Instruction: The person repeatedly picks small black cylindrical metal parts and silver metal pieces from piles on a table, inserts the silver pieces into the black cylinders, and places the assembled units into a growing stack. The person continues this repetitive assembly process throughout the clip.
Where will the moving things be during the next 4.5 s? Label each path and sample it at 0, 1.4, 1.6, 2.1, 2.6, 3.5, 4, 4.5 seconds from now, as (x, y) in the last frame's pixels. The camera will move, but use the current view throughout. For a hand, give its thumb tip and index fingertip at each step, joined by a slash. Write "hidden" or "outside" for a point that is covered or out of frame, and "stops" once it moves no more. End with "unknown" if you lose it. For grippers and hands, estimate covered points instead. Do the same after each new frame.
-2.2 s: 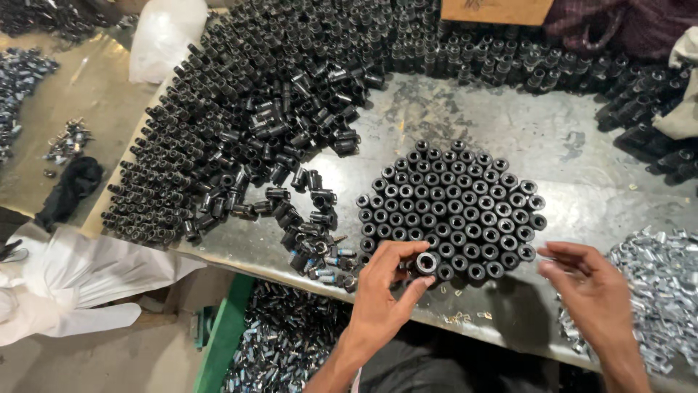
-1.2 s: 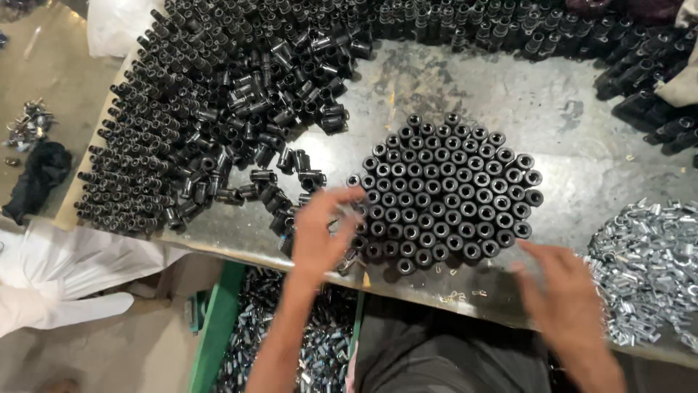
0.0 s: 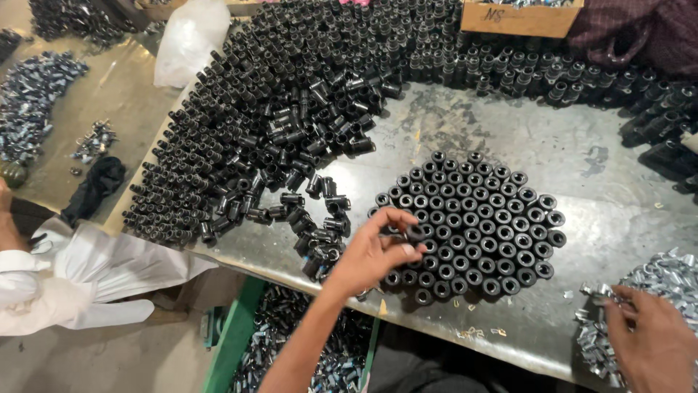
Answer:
black metal cylinder: (416, 234) (391, 185) stops
black metal cylinder: (361, 145) (361, 145) (366, 145) (431, 220) (482, 271) hidden hidden hidden
black metal cylinder: hidden hidden hidden (373, 124) (373, 124) (373, 124) (396, 146) (481, 272)
small silver metal piece: hidden (586, 288) (585, 287) (580, 287) (469, 286) hidden hidden hidden
small silver metal piece: hidden hidden hidden hidden hidden (590, 290) (591, 295) (488, 282)
left hand: (410, 249)/(411, 224) (361, 177)/(375, 165) (358, 148)/(366, 137) (416, 250)/(421, 223) (454, 301)/(469, 274) (369, 154)/(381, 148) (392, 151)/(387, 135) (465, 285)/(466, 257)
right hand: (609, 304)/(616, 295) (590, 294)/(595, 287) (586, 294)/(594, 286) (591, 291)/(584, 279) (482, 305)/(478, 289) (594, 298)/(610, 288) (589, 301)/(601, 300) (499, 295)/(494, 280)

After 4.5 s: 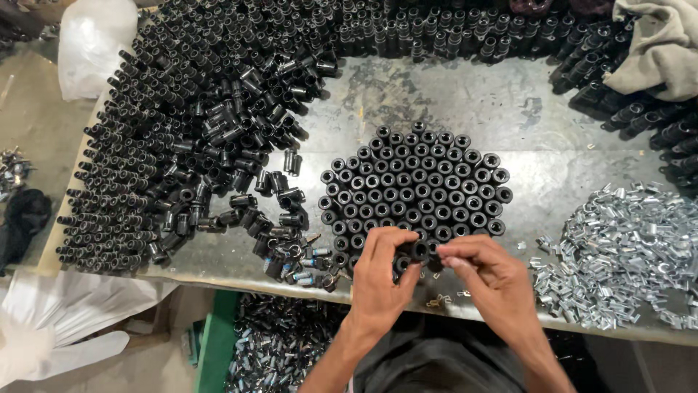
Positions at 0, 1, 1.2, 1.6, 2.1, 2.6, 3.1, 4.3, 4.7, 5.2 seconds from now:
black metal cylinder: (420, 250) (344, 149) (348, 154) (348, 154) (348, 154) (348, 154) (348, 154) hidden hidden hidden
black metal cylinder: hidden hidden hidden (333, 192) (406, 247) (319, 154) (338, 157) hidden hidden hidden
black metal cylinder: hidden hidden hidden hidden hidden hidden (295, 121) (353, 159) (364, 149) (364, 149)
small silver metal piece: hidden hidden (533, 241) (530, 243) (414, 244) hidden hidden hidden hidden hidden
left hand: (416, 260)/(412, 233) (337, 151)/(352, 138) (301, 143)/(301, 138) (341, 200)/(337, 180) (402, 260)/(406, 232) (321, 165)/(329, 143) (301, 128)/(293, 112) (360, 163)/(352, 144) (320, 109)/(321, 100) (299, 115)/(286, 87)
right hand: (451, 263)/(444, 249) (533, 246)/(539, 234) (537, 247)/(537, 236) (534, 248)/(530, 231) (423, 260)/(416, 243) (536, 247)/(551, 235) (547, 249)/(555, 235) (517, 257)/(525, 239) (543, 261)/(547, 253) (555, 256)/(558, 240)

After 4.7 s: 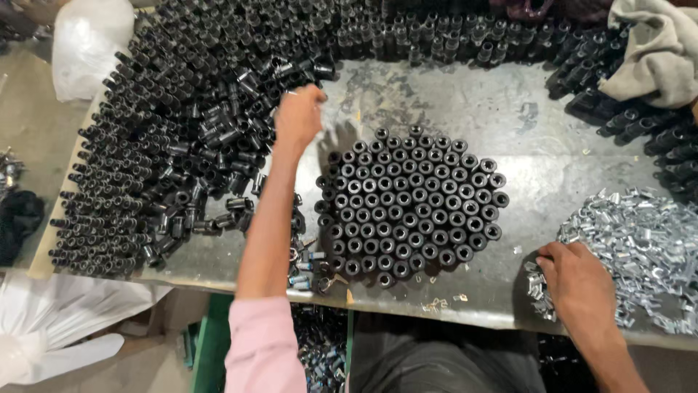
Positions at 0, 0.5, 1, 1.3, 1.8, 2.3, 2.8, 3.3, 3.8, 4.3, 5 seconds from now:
black metal cylinder: hidden (294, 108) (418, 250) (425, 252) (417, 263) (362, 184) hidden hidden hidden hidden hidden
small silver metal piece: hidden (555, 245) (442, 259) (439, 255) (426, 255) hidden hidden hidden hidden hidden hidden
small silver metal piece: hidden hidden hidden hidden hidden hidden hidden hidden (541, 270) (542, 255) (554, 253)
left hand: (320, 109)/(321, 100) (298, 114)/(286, 86) (423, 256)/(416, 233) (420, 261)/(416, 241) (413, 264)/(417, 247) (369, 191)/(362, 170) (344, 88)/(345, 88) (328, 59)/(310, 41) (326, 72)/(305, 51) (324, 71)/(304, 58) (356, 121)/(357, 99)
right hand: (539, 260)/(544, 252) (551, 255)/(555, 239) (448, 259)/(450, 248) (444, 263)/(441, 248) (435, 268)/(432, 251) (526, 257)/(535, 246) (543, 256)/(554, 255) (543, 262)/(554, 254) (542, 266)/(551, 258) (540, 257)/(551, 253) (553, 255)/(551, 247)

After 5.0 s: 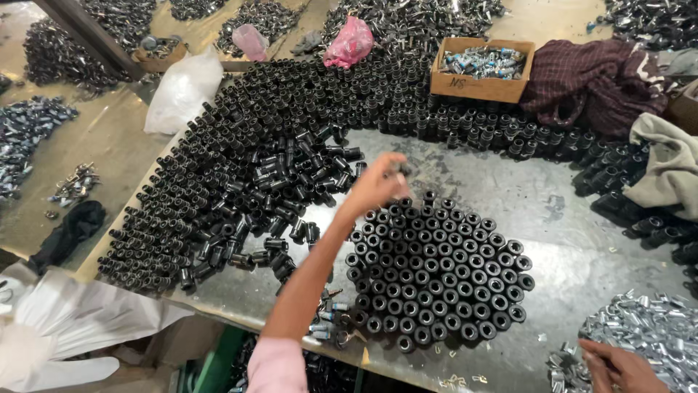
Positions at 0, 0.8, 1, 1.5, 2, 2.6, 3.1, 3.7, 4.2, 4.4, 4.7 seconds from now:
black metal cylinder: (401, 169) (453, 328) (458, 330) (490, 202) (472, 208) (472, 208) (472, 208) (472, 208) hidden hidden hidden
black metal cylinder: hidden hidden hidden hidden (390, 192) (425, 289) (455, 323) (451, 306) hidden hidden hidden
small silver metal piece: (581, 346) (462, 318) (469, 319) hidden hidden hidden hidden hidden hidden hidden hidden
small silver metal piece: hidden hidden hidden hidden hidden (552, 343) (488, 333) hidden hidden hidden hidden
left hand: (403, 182)/(406, 164) (452, 324)/(450, 312) (461, 331)/(454, 317) (430, 299)/(420, 281) (385, 199)/(399, 186) (421, 303)/(435, 274) (457, 331)/(452, 306) (450, 310)/(444, 289) (423, 178)/(420, 181) (387, 174)/(388, 169) (382, 186)/(383, 173)
right hand: (580, 348)/(579, 338) (470, 329)/(472, 316) (473, 330)/(476, 316) (489, 209)/(496, 194) (565, 334)/(582, 341) (558, 348)/(563, 341) (505, 349)/(495, 329) (475, 356)/(481, 324) (541, 363)/(552, 359) (546, 361)/(559, 364) (544, 352)/(560, 349)

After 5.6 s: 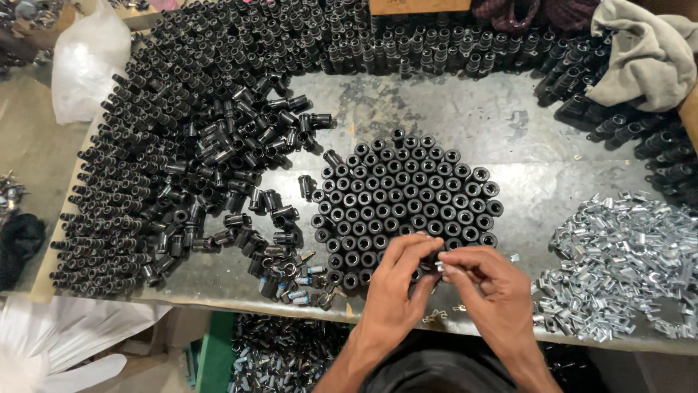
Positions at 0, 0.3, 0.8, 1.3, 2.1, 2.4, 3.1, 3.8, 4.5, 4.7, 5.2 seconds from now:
black metal cylinder: (430, 263) (428, 267) (412, 278) (381, 136) (385, 138) (385, 138) (385, 138) (385, 138) hidden hidden hidden
black metal cylinder: (333, 159) (333, 159) (333, 159) (329, 155) (325, 149) (364, 198) (412, 259) (319, 143) (377, 132) (374, 126) hidden
small silver metal piece: (441, 265) (442, 268) (420, 279) hidden hidden hidden hidden hidden hidden hidden hidden
small silver metal piece: hidden hidden hidden hidden (532, 278) (495, 269) (424, 253) hidden hidden hidden hidden
left hand: (431, 279)/(434, 245) (425, 276)/(424, 250) (418, 281)/(411, 259) (387, 123)/(380, 123) (323, 151)/(319, 138) (366, 212)/(367, 192) (413, 266)/(410, 244) (327, 147)/(323, 130) (386, 140)/(373, 123) (381, 128)/(377, 117) (414, 195)/(418, 185)
right hand: (451, 273)/(446, 259) (448, 269)/(445, 256) (418, 312)/(426, 278) (516, 291)/(521, 283) (539, 278)/(540, 269) (503, 278)/(496, 262) (430, 259)/(427, 247) (436, 289)/(426, 267) (476, 287)/(468, 268) (474, 284)/(467, 266) (466, 235)/(462, 222)

